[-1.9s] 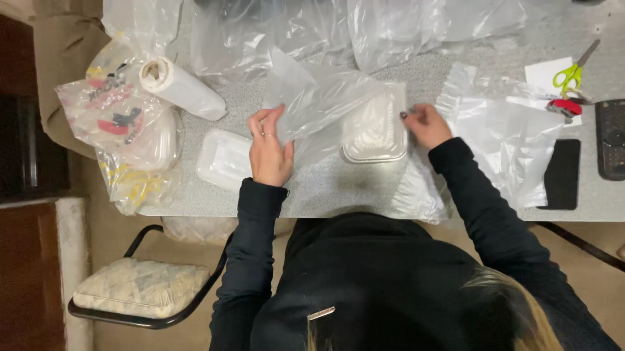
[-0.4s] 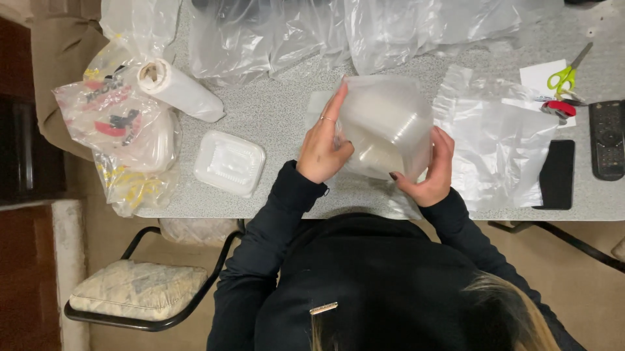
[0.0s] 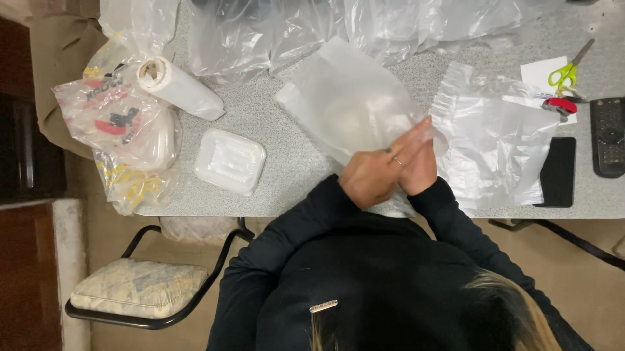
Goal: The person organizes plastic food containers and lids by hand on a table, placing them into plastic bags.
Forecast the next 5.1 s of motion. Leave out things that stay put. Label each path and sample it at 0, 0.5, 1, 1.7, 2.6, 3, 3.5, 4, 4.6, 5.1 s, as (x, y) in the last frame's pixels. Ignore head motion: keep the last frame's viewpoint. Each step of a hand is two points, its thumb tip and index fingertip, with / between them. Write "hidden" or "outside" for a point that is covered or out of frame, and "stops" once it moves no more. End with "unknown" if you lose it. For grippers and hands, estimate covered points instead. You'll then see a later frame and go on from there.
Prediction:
clear plastic bag: (352, 105) (368, 111) (376, 125) (374, 136) (353, 92) outside outside (321, 9) stops
stack of clear plastic containers: (369, 119) (374, 104) (370, 96) (363, 97) (349, 56) outside outside outside hidden hidden
stack of clear ribbed containers: (229, 161) (229, 161) (229, 161) (229, 161) (229, 161) (229, 161) (229, 161) (229, 161) (248, 153) (325, 119)
left hand: (391, 176)/(420, 138) (395, 195)/(423, 150) (398, 218)/(426, 183) (347, 130)/(311, 99) (325, 121)/(305, 84) outside outside (237, 84)/(212, 48) (241, 168)/(227, 169) (311, 142)/(286, 129)
right hand: (387, 158)/(408, 129) (404, 131)/(390, 130) (368, 136)/(357, 131) (447, 87)/(449, 81) (389, 91)/(389, 63) outside outside (376, 53)/(383, 32) (336, 149)/(333, 147) (316, 172)/(314, 149)

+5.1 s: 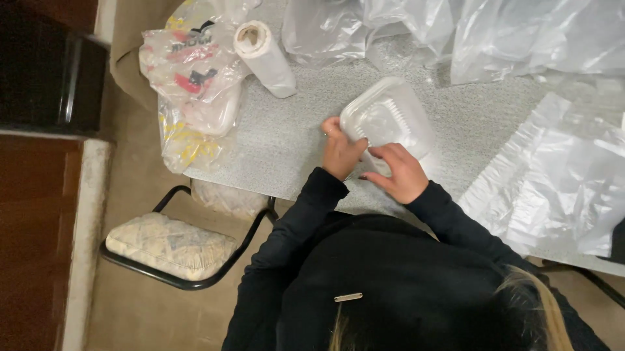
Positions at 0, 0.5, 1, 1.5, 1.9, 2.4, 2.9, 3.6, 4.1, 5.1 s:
stack of clear ribbed containers: (388, 122) (420, 116) (418, 118) (425, 116) (425, 116) (429, 116) (428, 120) (460, 134) (439, 125) (428, 124)
small clear plastic container: hidden hidden hidden hidden hidden hidden hidden (332, 128) (379, 120) (379, 120)
left hand: (363, 140)/(341, 121) (420, 167)/(387, 93) (427, 172)/(390, 91) (430, 172)/(388, 91) (430, 172)/(390, 94) (427, 170)/(389, 93) (416, 167)/(388, 96) (307, 132)/(305, 123) (415, 167)/(389, 98) (374, 146)/(372, 104)
right hand: (367, 172)/(372, 150) (423, 156)/(423, 139) (427, 159)/(425, 142) (432, 158)/(432, 142) (435, 157)/(432, 146) (431, 159)/(429, 141) (433, 159)/(430, 142) (476, 150)/(472, 139) (437, 153)/(438, 138) (437, 149)/(428, 140)

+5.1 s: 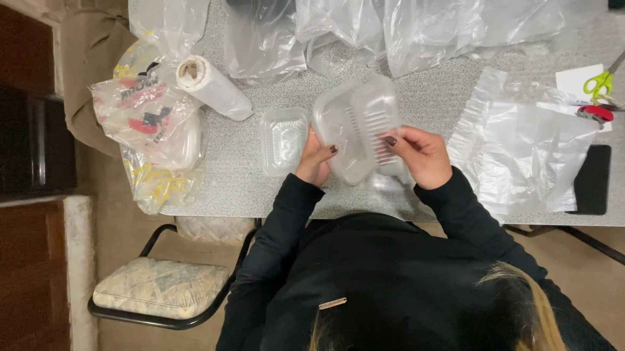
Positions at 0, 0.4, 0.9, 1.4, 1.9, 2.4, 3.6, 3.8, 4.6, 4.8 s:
stack of clear ribbed containers: (379, 119) (402, 97) (394, 109) (368, 141) (381, 144) (387, 127) (385, 102) (381, 102) (373, 105) (371, 108)
thin stack of clear containers: (342, 134) (336, 143) (327, 137) (333, 130) stops
left hand: (335, 149)/(327, 110) (324, 152)/(305, 123) (315, 150)/(292, 126) (316, 142)/(326, 103) (351, 135)/(348, 109) (375, 133)/(373, 98) (393, 147)/(393, 128) stops
right hand: (392, 141)/(382, 134) (391, 145)/(389, 134) (394, 154)/(382, 141) (409, 144)/(392, 143) (404, 154)/(421, 94) (422, 140)/(433, 87) (410, 140)/(410, 130) (407, 141)/(409, 133) stops

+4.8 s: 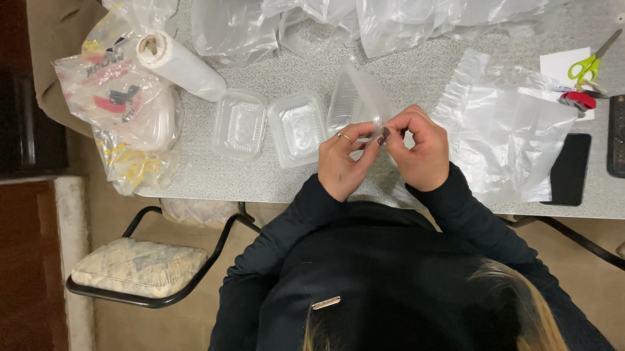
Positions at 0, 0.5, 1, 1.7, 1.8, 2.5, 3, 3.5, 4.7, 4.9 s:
stack of clear ribbed containers: (355, 98) (359, 102) (347, 109) (310, 135) (312, 141) (360, 97) (344, 97) (346, 114) (296, 139) (310, 141)
clear ribbed plastic container: hidden hidden (373, 114) (386, 105) (384, 104) (391, 90) (391, 90) (391, 90) hidden hidden
clear ribbed plastic container: hidden hidden hidden hidden hidden hidden hidden hidden (382, 90) (395, 87)
left hand: (378, 140)/(376, 125) (377, 140)/(372, 129) (334, 117)/(331, 105) (289, 130)/(297, 125) (295, 132)/(302, 126) (362, 141)/(363, 126) (363, 143)/(361, 127) (358, 141)/(355, 134) (253, 125)/(259, 109) (269, 124)/(276, 109)
right hand: (389, 130)/(391, 130) (387, 135)/(389, 134) (402, 132)/(401, 132) (422, 70)/(422, 76) (422, 69)/(424, 74) (377, 137)/(371, 132) (380, 138)/(372, 135) (376, 140)/(374, 145) (423, 64)/(420, 72) (421, 67)/(425, 68)

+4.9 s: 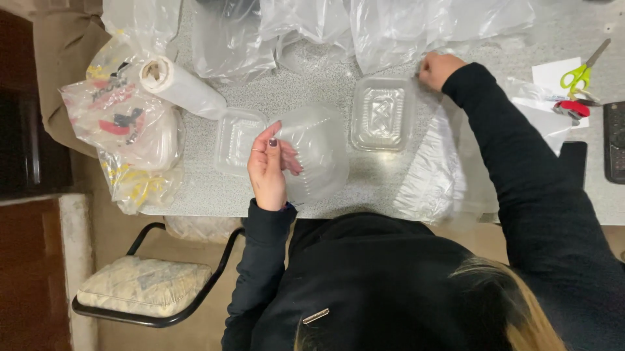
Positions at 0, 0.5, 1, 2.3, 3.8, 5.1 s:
stack of clear ribbed containers: (312, 156) (347, 137) (371, 124) (385, 116) (392, 104) (392, 104)
thin stack of clear containers: (301, 146) (301, 146) (301, 146) (305, 138) (359, 142) (352, 102)
left hand: (272, 141)/(278, 125) (352, 149)/(326, 107) (362, 181)/(374, 148) (326, 168)/(326, 158) (325, 129)/(332, 111) (369, 152)/(365, 127)
right hand: (420, 78)/(424, 79) (353, 180)/(370, 130) (409, 134)/(409, 118) (412, 121)/(421, 94) (372, 138)/(388, 97) (380, 152)/(375, 136)

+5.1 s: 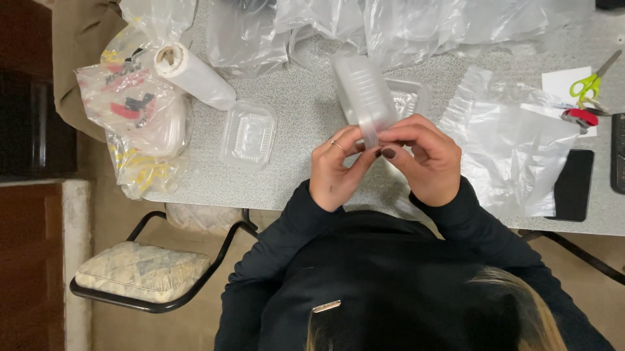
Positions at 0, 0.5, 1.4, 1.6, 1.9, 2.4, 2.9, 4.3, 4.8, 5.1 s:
thin stack of clear containers: (363, 98) (364, 99) (349, 101) (297, 103) (275, 119) (293, 129) (350, 97) (283, 101) (281, 123) (296, 128)
clear ribbed plastic container: hidden hidden (382, 96) (393, 83) (407, 101) (392, 109) (392, 109) (392, 109) hidden hidden
clear ribbed plastic container: hidden hidden hidden hidden hidden hidden hidden (374, 101) (392, 115) (388, 118)
left hand: (376, 150)/(374, 125) (382, 153)/(380, 134) (349, 138)/(349, 121) (285, 129)/(283, 112) (259, 136)/(259, 123) (279, 143)/(280, 129) (350, 144)/(343, 125) (263, 126)/(262, 111) (268, 135)/(270, 122) (289, 138)/(291, 125)
right hand: (387, 150)/(383, 134) (390, 143)/(385, 139) (411, 121)/(413, 122) (448, 95)/(447, 96) (459, 77)/(452, 81) (432, 83)/(436, 85) (367, 142)/(370, 135) (431, 108)/(429, 107) (439, 89)/(432, 92) (434, 89)/(439, 88)

